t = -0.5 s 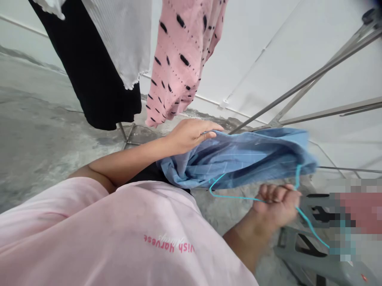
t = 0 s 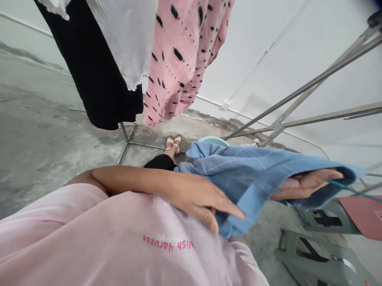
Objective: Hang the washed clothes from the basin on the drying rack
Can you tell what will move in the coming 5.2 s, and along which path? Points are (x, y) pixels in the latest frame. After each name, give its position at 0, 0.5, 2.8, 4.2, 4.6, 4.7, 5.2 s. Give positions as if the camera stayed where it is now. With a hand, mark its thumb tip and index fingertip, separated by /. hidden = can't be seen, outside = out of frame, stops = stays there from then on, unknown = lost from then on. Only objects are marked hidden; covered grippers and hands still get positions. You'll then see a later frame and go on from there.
blue checked shirt: (254, 176) (238, 168) hidden (250, 68) (248, 72) (249, 74) (226, 108)
teal wire hanger: (337, 184) (315, 145) hidden hidden hidden hidden hidden
left hand: (224, 233)/(245, 223) (211, 147)/(207, 151) unknown
right hand: (327, 154)/(289, 159) (312, 143)/(312, 145) unknown

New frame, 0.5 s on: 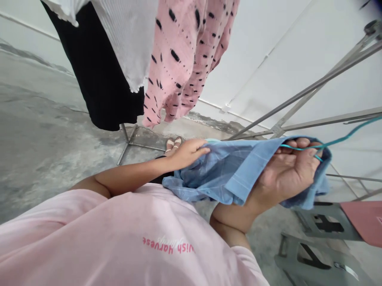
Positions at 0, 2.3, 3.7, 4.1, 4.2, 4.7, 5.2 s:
blue checked shirt: (239, 171) hidden (251, 73) (250, 76) (250, 78) (227, 110) (219, 119)
teal wire hanger: (315, 149) hidden hidden outside outside outside outside

